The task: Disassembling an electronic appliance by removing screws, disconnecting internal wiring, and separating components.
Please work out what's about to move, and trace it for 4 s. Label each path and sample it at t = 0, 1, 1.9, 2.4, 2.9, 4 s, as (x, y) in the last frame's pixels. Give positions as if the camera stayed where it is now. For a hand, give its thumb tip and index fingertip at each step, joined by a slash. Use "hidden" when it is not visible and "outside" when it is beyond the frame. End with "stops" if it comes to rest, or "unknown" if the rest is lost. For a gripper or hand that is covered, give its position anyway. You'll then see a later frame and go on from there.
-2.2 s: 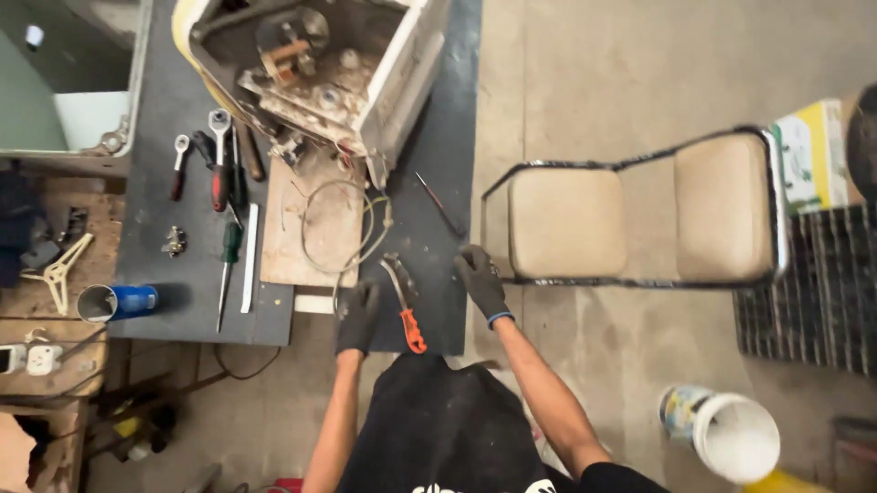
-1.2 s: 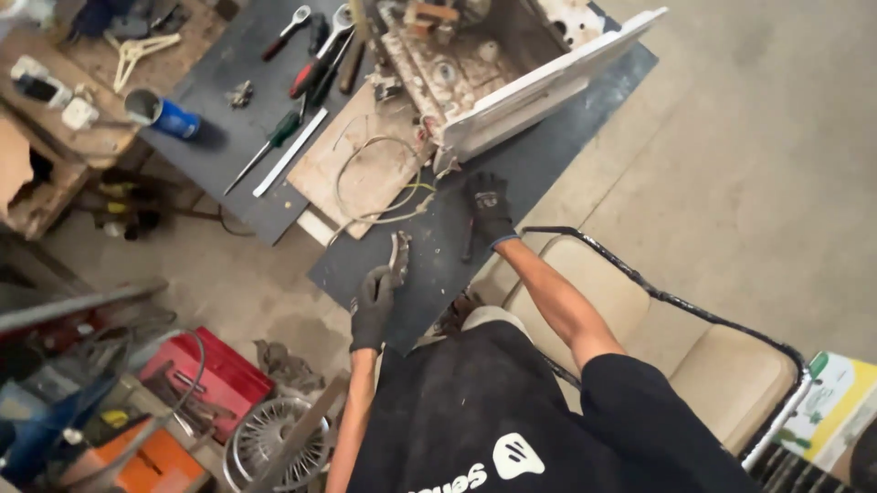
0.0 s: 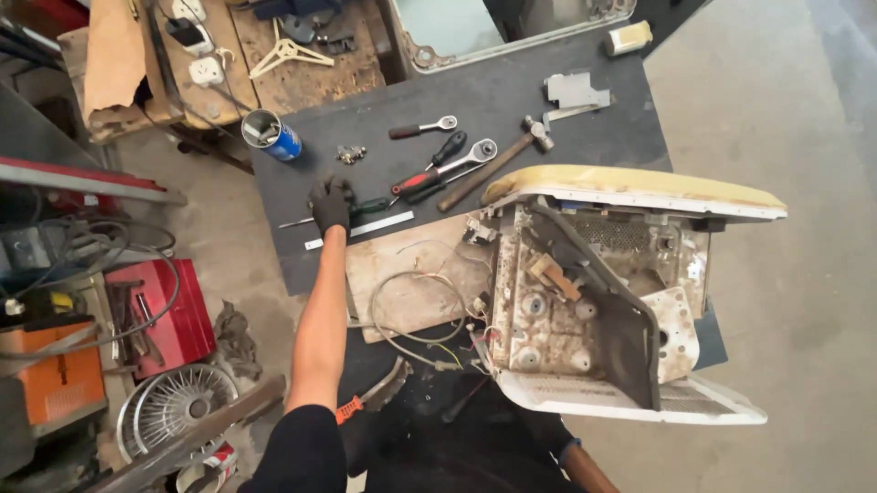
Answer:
thin screwdriver with red shaft and black handle: (473, 392) (554, 412) (598, 437) (599, 432) (599, 428) (601, 438)
left hand: (339, 172)/(330, 172) (494, 394)/(496, 376) (640, 436)/(608, 402) (635, 430)/(606, 399) stops
right hand: (493, 415)/(494, 415) (547, 421)/(544, 406) (596, 468)/(596, 446) (598, 465)/(599, 441) (595, 459)/(596, 438) (597, 468)/(598, 447)

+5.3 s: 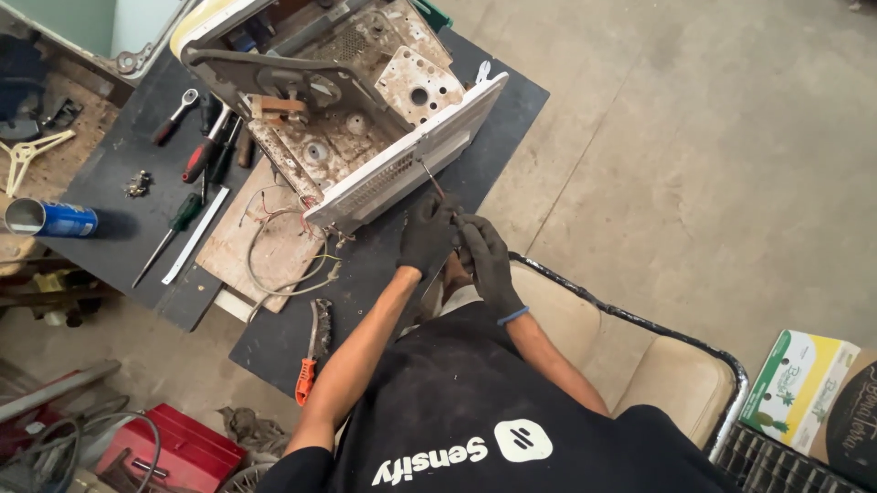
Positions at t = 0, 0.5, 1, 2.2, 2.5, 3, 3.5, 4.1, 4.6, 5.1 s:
thin screwdriver with red shaft and black handle: (445, 200) (442, 201) (448, 207) (448, 195) (448, 195) (453, 192) (454, 204) (454, 211) (453, 210) (473, 231)
left hand: (453, 195)/(453, 213) (454, 197)/(449, 212) (422, 166)/(393, 152) (402, 166)/(396, 160) (417, 173)/(395, 139) (454, 195)/(444, 190) (450, 191)/(456, 193) (455, 187)/(453, 190) (436, 171)/(444, 165) (415, 235)/(412, 214)
right hand: (470, 227)/(460, 222) (467, 226)/(457, 221) (460, 202)/(458, 215) (453, 219)/(462, 204) (459, 207)/(454, 215) (461, 212)/(467, 213) (467, 222)/(468, 228) (467, 225)/(467, 223) (457, 227)/(464, 221) (474, 243)/(481, 237)

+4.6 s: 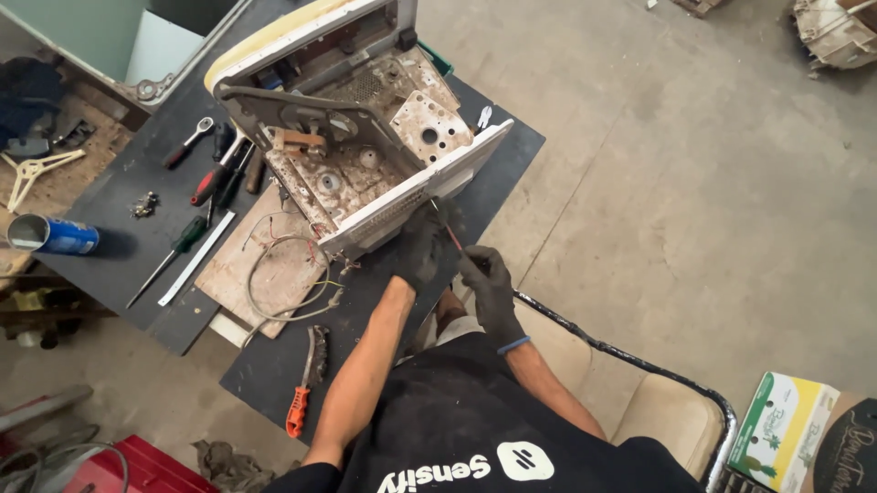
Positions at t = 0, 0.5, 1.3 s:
thin screwdriver with red shaft and black handle: (456, 242) (473, 263) (466, 257)
left hand: (441, 205)/(449, 200) (415, 265)/(413, 244) (164, 223)/(172, 230)
right hand: (460, 258)/(466, 253) (475, 275)/(481, 269) (470, 264)/(470, 256)

